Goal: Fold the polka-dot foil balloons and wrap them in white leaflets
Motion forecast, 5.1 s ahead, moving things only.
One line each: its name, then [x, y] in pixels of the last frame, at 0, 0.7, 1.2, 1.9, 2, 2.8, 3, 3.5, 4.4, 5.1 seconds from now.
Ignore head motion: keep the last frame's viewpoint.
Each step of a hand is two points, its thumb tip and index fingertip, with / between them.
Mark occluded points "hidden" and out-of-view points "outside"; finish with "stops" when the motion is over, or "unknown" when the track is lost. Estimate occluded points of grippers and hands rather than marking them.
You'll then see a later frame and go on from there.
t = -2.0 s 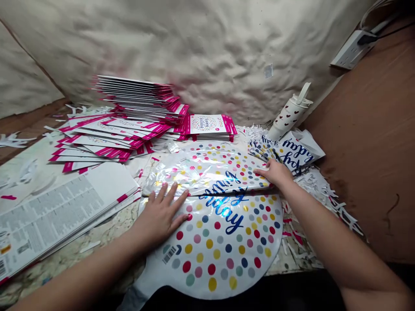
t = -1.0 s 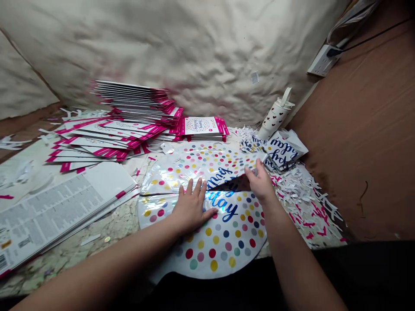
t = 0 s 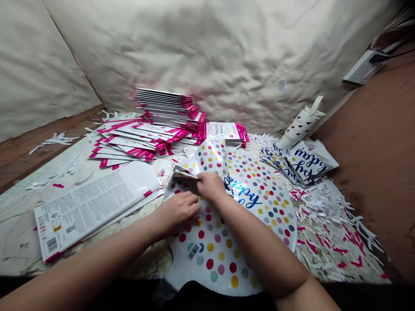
polka-dot happy birthday foil balloon: [206, 164] [227, 205] [227, 201] [232, 201] [231, 197] [225, 193] [227, 198] [236, 224] [237, 197] [332, 145]
left hand: [198, 211]/[199, 205] [191, 173]/[189, 154] [206, 168]/[206, 167] [239, 201]/[243, 186] [221, 186]/[225, 174] [231, 228]/[226, 202] [220, 215]/[221, 197] [218, 243]/[235, 227] [205, 189]/[201, 193] [250, 277]/[273, 262]
right hand: [202, 181]/[196, 179] [248, 228]/[238, 225] [248, 225]/[240, 222] [260, 225]/[252, 229] [260, 203]/[259, 217] [246, 210]/[240, 200] [244, 225]/[234, 218] [254, 239]/[237, 237] [216, 197]/[210, 185] [321, 157]/[327, 142]

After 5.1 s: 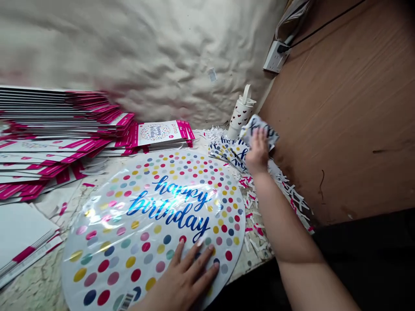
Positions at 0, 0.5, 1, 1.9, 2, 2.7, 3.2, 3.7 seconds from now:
polka-dot happy birthday foil balloon: [261, 133] [250, 154] [258, 168] stops
polka-dot happy birthday foil balloon: [159, 216] [163, 217] [160, 233] [165, 223] [164, 227] [162, 221] [156, 229] [162, 197]
left hand: [197, 304]/[222, 272] [182, 300]/[201, 287] [182, 270]/[168, 275] [134, 225]/[131, 211] [147, 271]/[150, 244] unknown
right hand: [254, 147]/[256, 132] [239, 148]/[243, 142] [205, 292]/[195, 264] [205, 273]/[198, 273] [202, 273]/[198, 274] [244, 234]/[229, 228] [234, 238]/[223, 229] [215, 184]/[220, 189]

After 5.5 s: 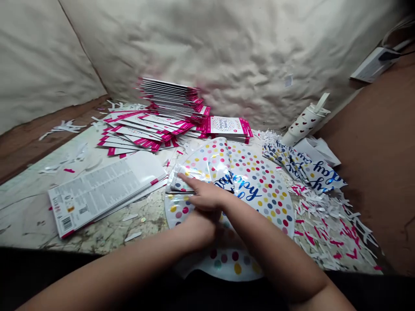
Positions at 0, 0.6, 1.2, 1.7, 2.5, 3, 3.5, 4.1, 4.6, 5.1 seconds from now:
polka-dot happy birthday foil balloon: [204, 168] [208, 163] [228, 184] [230, 196] [227, 182] [236, 186] [238, 203] [239, 185] [258, 174] [314, 167]
left hand: [215, 221]/[221, 215] [198, 209]/[196, 203] [171, 156]/[168, 151] [243, 195]/[248, 181] [232, 215]/[230, 190] [219, 197]/[226, 183] [219, 214]/[229, 210] [220, 182]/[214, 185] [240, 172]/[241, 179] [242, 252]/[263, 247]
right hand: [191, 202]/[178, 176] [206, 175]/[199, 175] [251, 209]/[239, 203] [257, 228]/[245, 226] [250, 193]/[250, 183] [251, 218]/[243, 198] [250, 219]/[241, 214] [218, 185]/[215, 173] [250, 184]/[245, 170] [305, 165]/[305, 155]

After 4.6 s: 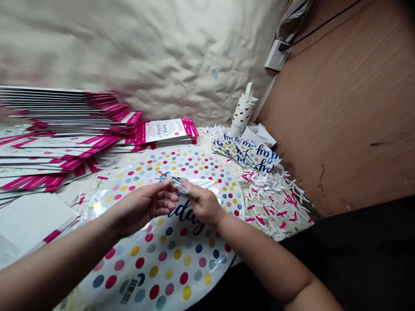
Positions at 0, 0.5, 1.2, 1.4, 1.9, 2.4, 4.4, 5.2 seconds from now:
polka-dot happy birthday foil balloon: [185, 187] [255, 155] stops
polka-dot happy birthday foil balloon: [167, 220] [167, 220] [168, 217] [171, 214] [170, 221] [176, 194] [122, 199] [202, 134]
left hand: [172, 188]/[175, 195] [195, 277]/[217, 258] [195, 253]/[185, 258] [155, 287]/[167, 272] [111, 296]/[129, 249] [102, 218]/[104, 223] [157, 245]/[153, 240] [139, 254]/[130, 211]
right hand: [186, 199]/[182, 182] [250, 154]/[249, 145] [196, 269]/[197, 263] [209, 245]/[201, 248] [229, 260]/[205, 247] [237, 194]/[234, 198] [119, 247]/[97, 223] [221, 153]/[219, 149]

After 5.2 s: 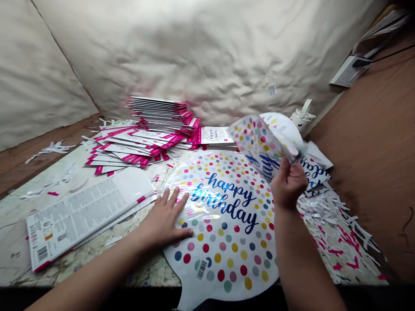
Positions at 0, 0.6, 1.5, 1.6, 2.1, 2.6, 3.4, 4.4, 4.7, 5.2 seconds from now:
polka-dot happy birthday foil balloon: [266, 143] [219, 218] [219, 212] [217, 205] [215, 197] [214, 198] [226, 228] [224, 198] [225, 194] [336, 147]
left hand: [193, 230]/[187, 195] [197, 176]/[199, 159] [239, 218]/[245, 194] [229, 201]/[233, 185] [228, 235]/[225, 207] [228, 241]/[222, 206] [213, 243]/[228, 229] [215, 198]/[209, 203] [216, 201]/[215, 202] [252, 295]/[277, 279]
right hand: [282, 163]/[277, 159] [248, 240]/[234, 233] [257, 241]/[246, 237] [257, 227]/[251, 230] [249, 195]/[247, 200] [236, 206]/[240, 184] [246, 239]/[229, 236] [213, 194]/[210, 182] [219, 192]/[216, 180] [319, 163]/[322, 148]

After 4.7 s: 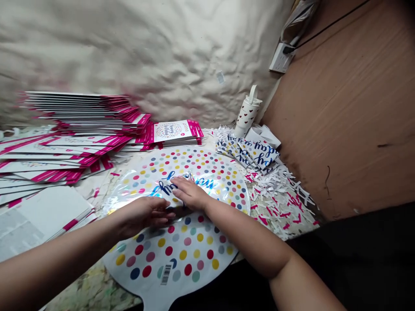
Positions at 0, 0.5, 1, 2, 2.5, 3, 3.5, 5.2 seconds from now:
polka-dot happy birthday foil balloon: [180, 194] [274, 129] [262, 154] stops
polka-dot happy birthday foil balloon: [178, 218] [178, 218] [180, 204] [174, 211] [166, 207] [176, 212] [179, 180] [151, 185]
left hand: [170, 204]/[169, 205] [213, 287]/[235, 261] [192, 270]/[192, 277] [137, 259]/[142, 248] [112, 306]/[124, 293] [115, 249]/[137, 235] unknown
right hand: [173, 194]/[171, 181] [264, 145]/[265, 131] [233, 164]/[230, 162] [212, 245]/[211, 248] [211, 213]/[212, 215] [232, 239]/[214, 214] [232, 190]/[233, 194] [146, 187]/[160, 159]

